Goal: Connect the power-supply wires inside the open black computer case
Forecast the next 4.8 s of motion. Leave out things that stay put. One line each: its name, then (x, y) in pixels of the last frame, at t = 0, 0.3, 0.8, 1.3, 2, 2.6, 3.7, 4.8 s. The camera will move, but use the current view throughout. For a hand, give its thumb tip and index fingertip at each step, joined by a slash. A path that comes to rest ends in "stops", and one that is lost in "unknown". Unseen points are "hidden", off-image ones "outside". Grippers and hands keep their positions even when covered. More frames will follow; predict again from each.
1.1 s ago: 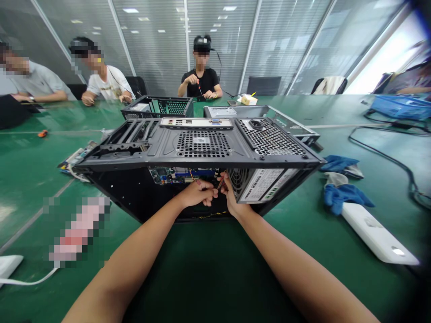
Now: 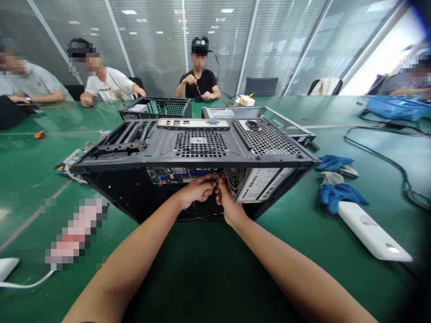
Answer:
left hand: (215, 184)/(221, 178) (216, 184)/(221, 179) (217, 185)/(216, 191) (217, 185)/(216, 196) (216, 189)/(213, 191) (215, 186)/(209, 195) (214, 190)/(212, 198) (214, 191)/(212, 202)

